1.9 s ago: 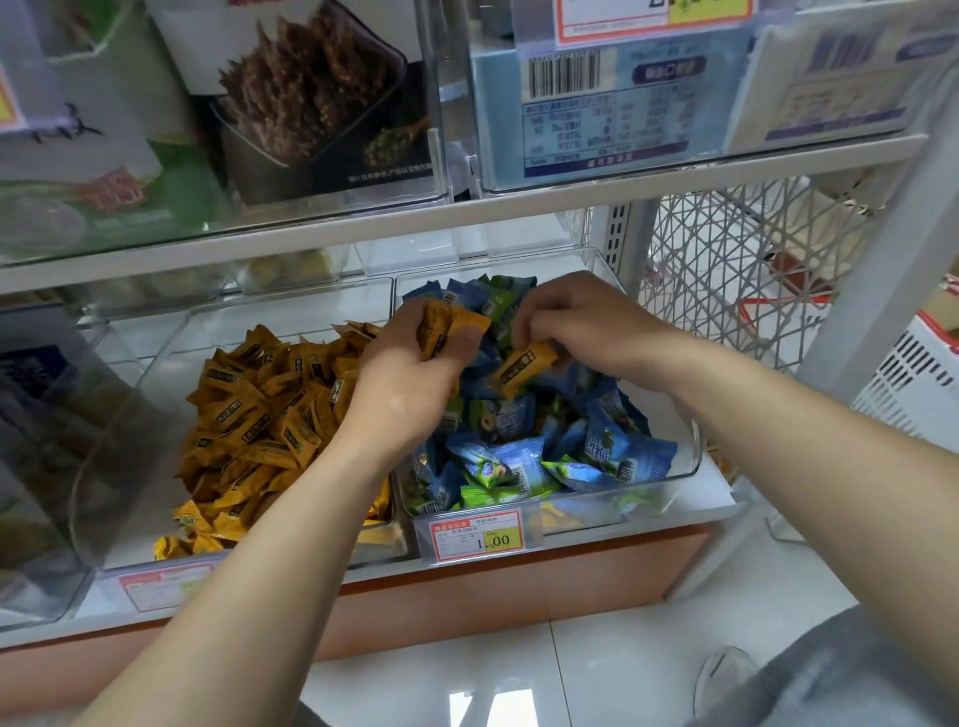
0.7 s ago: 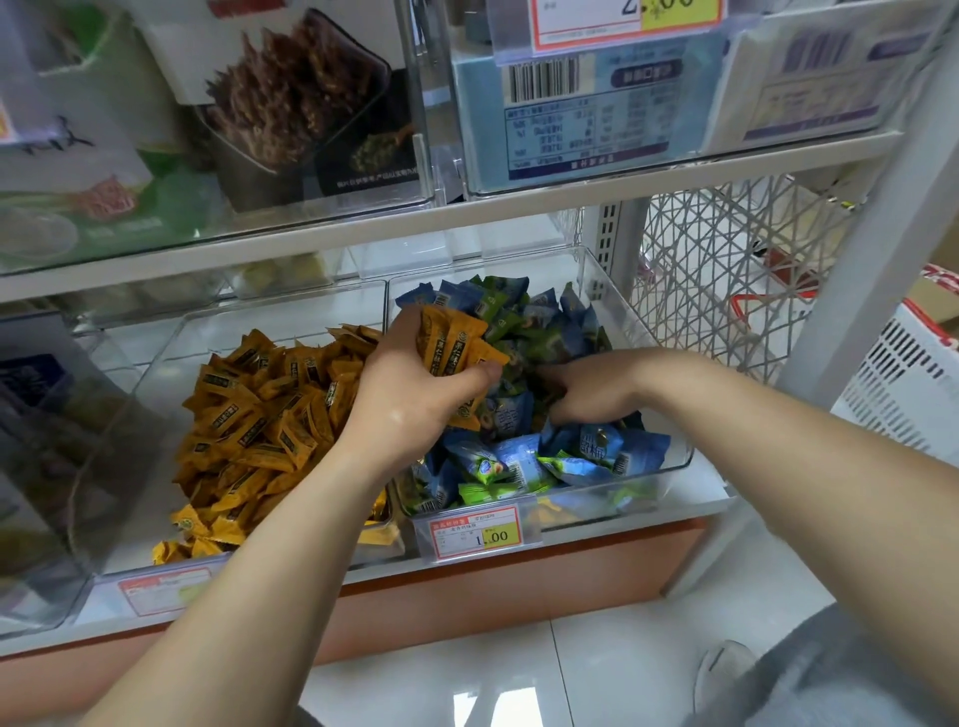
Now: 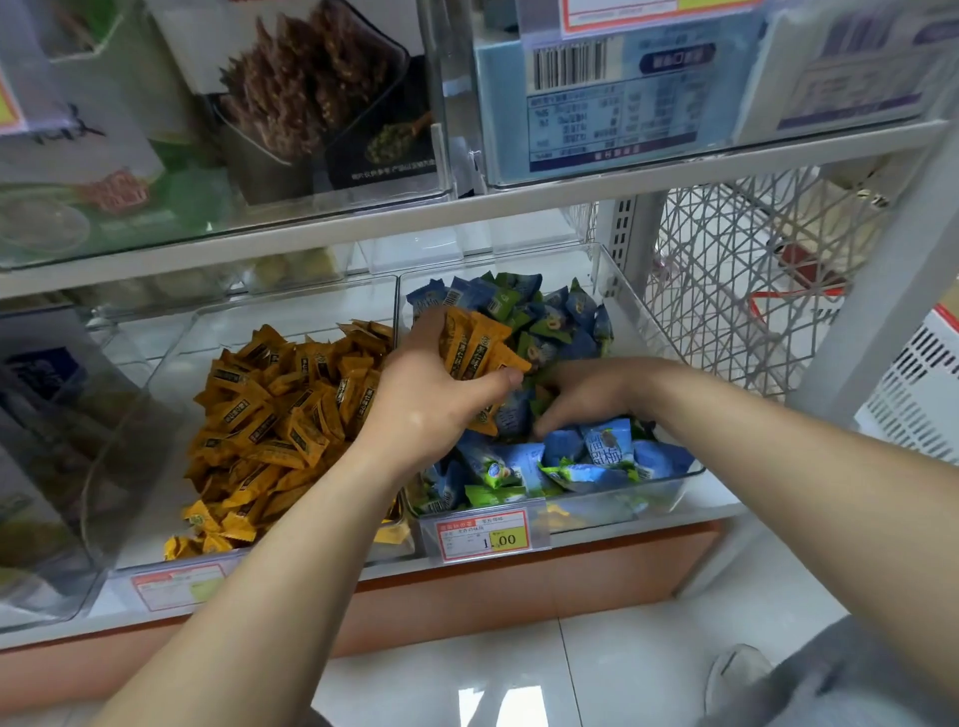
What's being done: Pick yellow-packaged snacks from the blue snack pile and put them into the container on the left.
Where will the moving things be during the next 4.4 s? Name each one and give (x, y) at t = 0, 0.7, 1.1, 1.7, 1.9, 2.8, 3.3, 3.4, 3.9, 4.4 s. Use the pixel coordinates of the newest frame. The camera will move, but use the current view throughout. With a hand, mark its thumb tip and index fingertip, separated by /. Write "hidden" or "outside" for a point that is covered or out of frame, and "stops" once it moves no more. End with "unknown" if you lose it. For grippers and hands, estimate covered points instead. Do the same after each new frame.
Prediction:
bunch of yellow snack packets: (475, 349) (421, 332) (401, 334) (336, 318) (331, 371) hidden hidden hidden hidden hidden
yellow snack packet: hidden (489, 386) (488, 385) (354, 304) hidden hidden hidden hidden hidden hidden
small bunch of yellow snack packets: hidden hidden hidden hidden hidden (551, 403) (504, 347) (494, 358) (504, 385) (498, 392)
left hand: (519, 366)/(473, 332) (467, 344)/(421, 321) (442, 333)/(403, 321) (387, 318)/(356, 306) (357, 390)/(330, 342) (550, 448)/(524, 422) (537, 356)/(511, 310) (526, 367)/(503, 325) (531, 392)/(507, 358) (520, 394)/(496, 374)
right hand: (530, 434)/(531, 413) (493, 388)/(498, 395) (499, 398)/(492, 383) (425, 336)/(418, 322) (495, 346)/(497, 347) (557, 405)/(542, 384) (532, 320)/(529, 317) (552, 344)/(561, 347) (545, 438)/(557, 402) (534, 454)/(548, 411)

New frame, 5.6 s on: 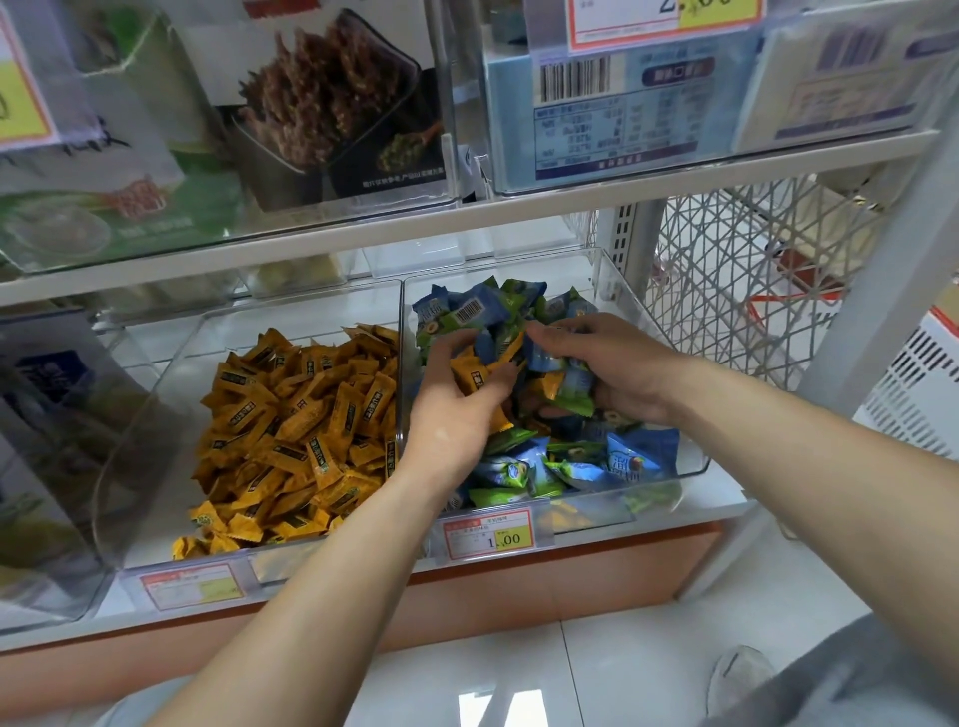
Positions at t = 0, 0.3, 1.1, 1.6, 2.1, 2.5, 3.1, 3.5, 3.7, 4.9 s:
small bunch of yellow snack packets: (474, 375) (456, 369) (426, 351) (329, 335) hidden hidden hidden hidden hidden hidden
pair of yellow snack packets: (514, 349) (512, 358) (491, 334) (354, 339) hidden hidden hidden hidden hidden hidden
left hand: (508, 360)/(480, 330) (489, 364)/(464, 322) (456, 341)/(451, 315) (389, 325)/(343, 302) (474, 387)/(464, 359) (540, 460)/(517, 425) (480, 445)/(495, 441) (554, 506)/(546, 483) (531, 522)/(525, 483) (517, 515)/(495, 488)
right hand: (524, 333)/(513, 350) (522, 332)/(516, 353) (510, 342)/(497, 310) (424, 368)/(418, 317) (489, 466)/(481, 435) (565, 411)/(549, 364) (553, 474)/(532, 461) (522, 436)/(503, 434) (547, 510)/(516, 465) (541, 554)/(517, 467)

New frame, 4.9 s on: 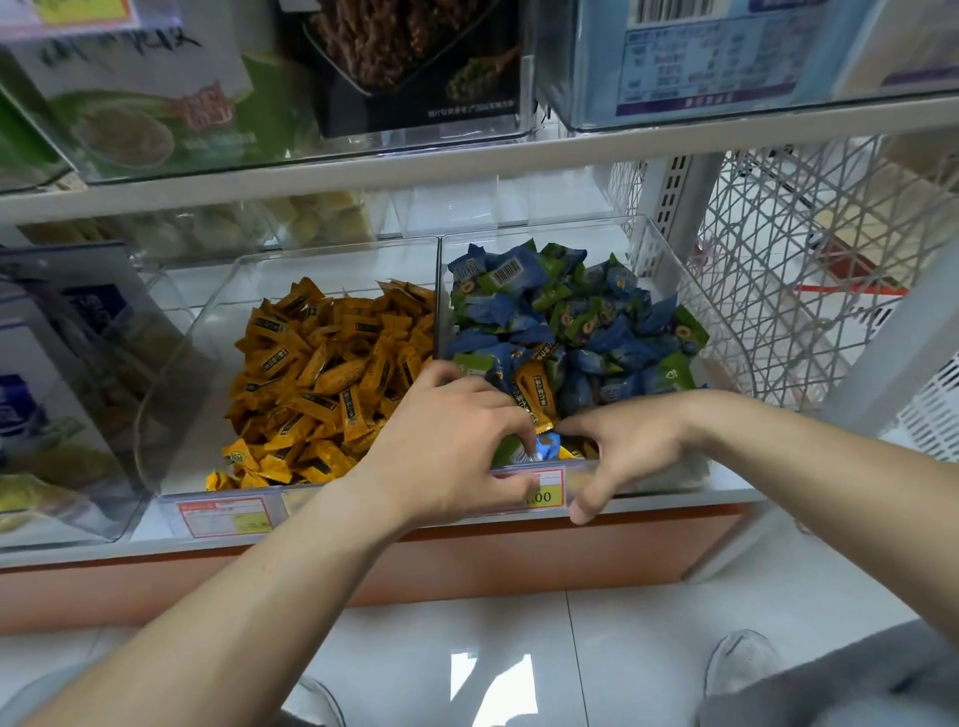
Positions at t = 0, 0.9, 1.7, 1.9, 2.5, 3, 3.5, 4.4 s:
handful of yellow snack packets: hidden (569, 423) (563, 365) (560, 344) (507, 302) (448, 280) hidden hidden
left hand: (550, 474)/(526, 448) (550, 474)/(526, 447) (578, 389)/(540, 329) (551, 356)/(536, 324) (484, 291)/(478, 256) (452, 270)/(452, 250) (410, 348)/(389, 309) (561, 385)/(553, 363)
right hand: (568, 516)/(544, 434) (554, 453)/(564, 449) (543, 334)/(534, 353) (559, 308)/(533, 332) (525, 298)/(524, 289) (487, 328)/(445, 310) (572, 422)/(556, 419) (602, 319)/(608, 306)

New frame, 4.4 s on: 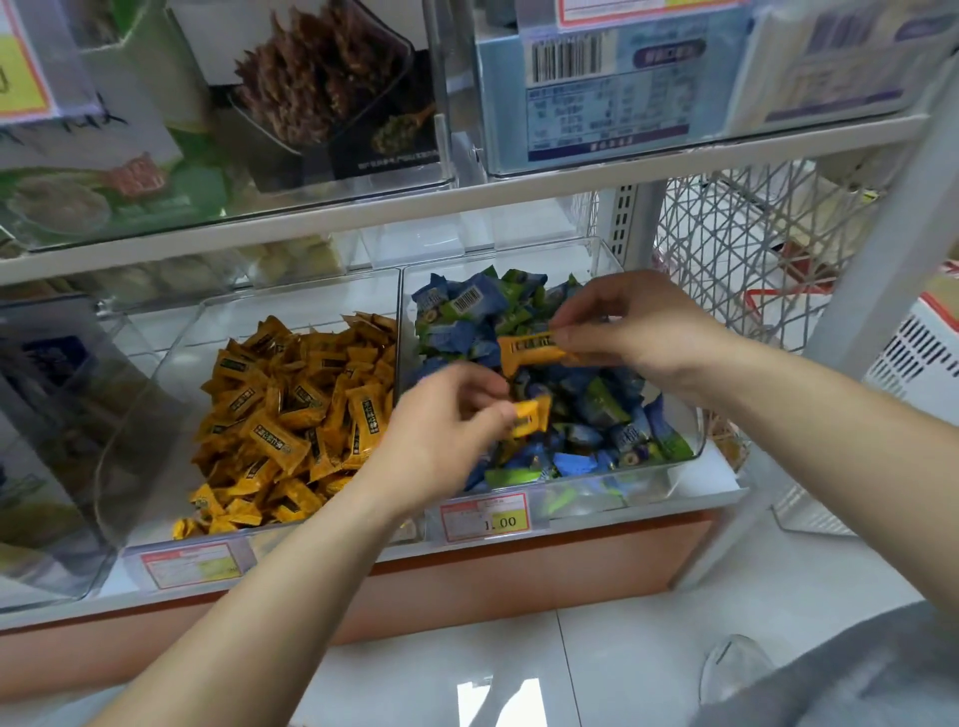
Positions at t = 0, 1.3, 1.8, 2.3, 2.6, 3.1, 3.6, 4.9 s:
yellow snack packet: hidden (497, 419) (500, 422) (509, 382) (478, 364) (324, 363) hidden hidden
yellow snack packet: hidden hidden hidden (550, 441) (550, 441) (550, 441) (474, 387) (384, 377)
left hand: (516, 408)/(509, 387) (480, 443)/(469, 433) (484, 442)/(475, 435) (494, 430)/(475, 341) (474, 372)/(472, 325) (359, 367)/(346, 341) (481, 395)/(475, 343) (397, 366)/(400, 348)
right hand: (551, 342)/(555, 330) (484, 452)/(480, 391) (475, 442)/(474, 420) (520, 403)/(501, 378) (488, 390)/(457, 349) (508, 391)/(498, 378) (489, 374)/(479, 368) (497, 429)/(508, 425)

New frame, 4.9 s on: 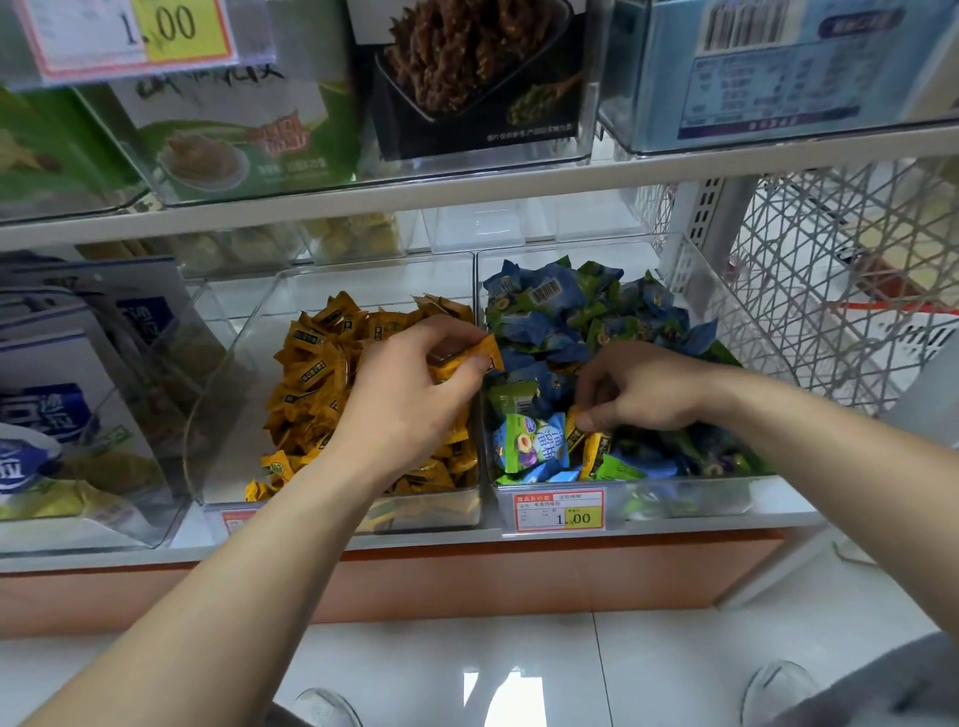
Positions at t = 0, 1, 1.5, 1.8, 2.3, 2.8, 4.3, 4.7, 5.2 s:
yellow snack packet: (469, 360) (462, 318) hidden hidden hidden hidden hidden hidden hidden
yellow snack packet: (577, 430) (476, 337) hidden hidden hidden hidden hidden hidden hidden
yellow snack packet: hidden hidden hidden hidden hidden (519, 425) (475, 343) (435, 356) (445, 360)
left hand: (486, 349)/(490, 331) (501, 327)/(485, 304) (500, 384)/(488, 333) (503, 405)/(488, 333) (501, 407)/(490, 334) (506, 404)/(487, 332) (480, 355)/(476, 316) (446, 365)/(441, 329) (455, 371)/(449, 334)
right hand: (570, 423)/(583, 419) (536, 296)/(533, 308) (505, 476)/(492, 408) (601, 429)/(569, 368) (533, 473)/(516, 432) (529, 416)/(526, 407) (505, 352)/(501, 345) (501, 474)/(533, 505) (517, 476)/(537, 500)

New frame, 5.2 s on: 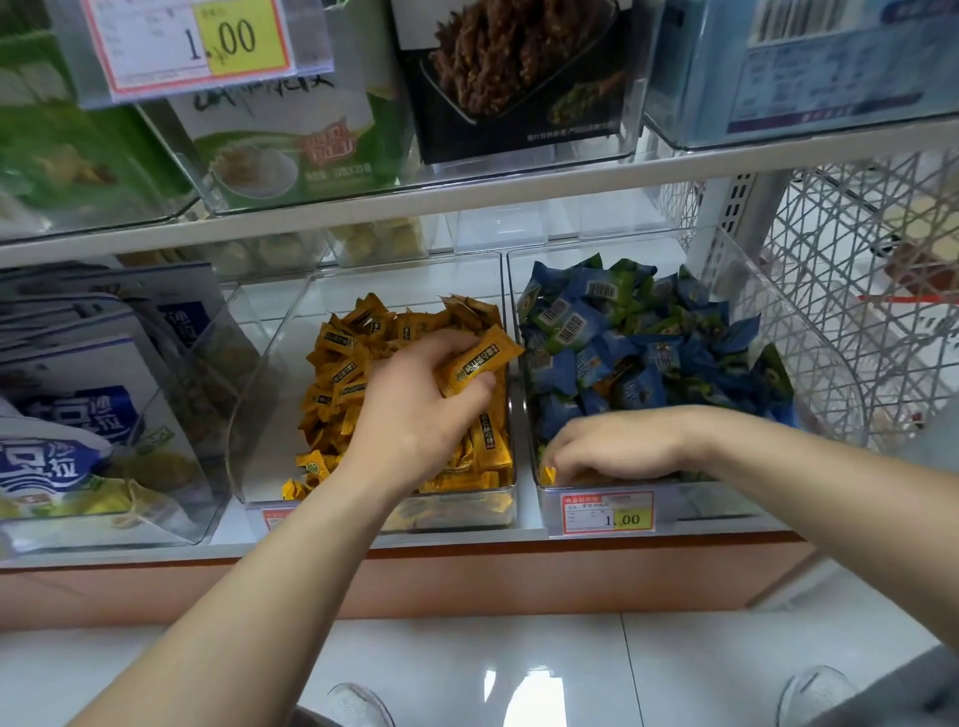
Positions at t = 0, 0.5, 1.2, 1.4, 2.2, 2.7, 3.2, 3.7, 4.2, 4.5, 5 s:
yellow snack packet: (479, 360) (501, 346) (447, 307) (404, 311) hidden hidden hidden hidden hidden hidden hidden
pair of yellow snack packets: (550, 472) (560, 362) (472, 320) (423, 330) hidden hidden hidden hidden hidden hidden hidden
yellow snack packet: hidden (577, 452) (577, 452) (577, 452) (588, 452) (572, 460) (571, 420) (586, 349) hidden hidden hidden
left hand: (490, 371)/(483, 334) (518, 345)/(510, 332) (495, 301)/(491, 306) (453, 328)/(428, 304) (545, 413)/(545, 367) (540, 413)/(545, 374) (546, 413)/(545, 372) (601, 362)/(581, 307) (495, 353)/(470, 290) (549, 399)/(529, 330) (632, 406)/(618, 364)
right hand: (551, 476)/(572, 500) (563, 358)/(539, 343) (495, 368)/(491, 329) (539, 345)/(530, 333) (592, 469)/(603, 455) (564, 457)/(578, 463) (571, 422)/(581, 417) (584, 319)/(569, 338) (601, 342)/(601, 340) (576, 423)/(580, 401) (595, 396)/(610, 394)

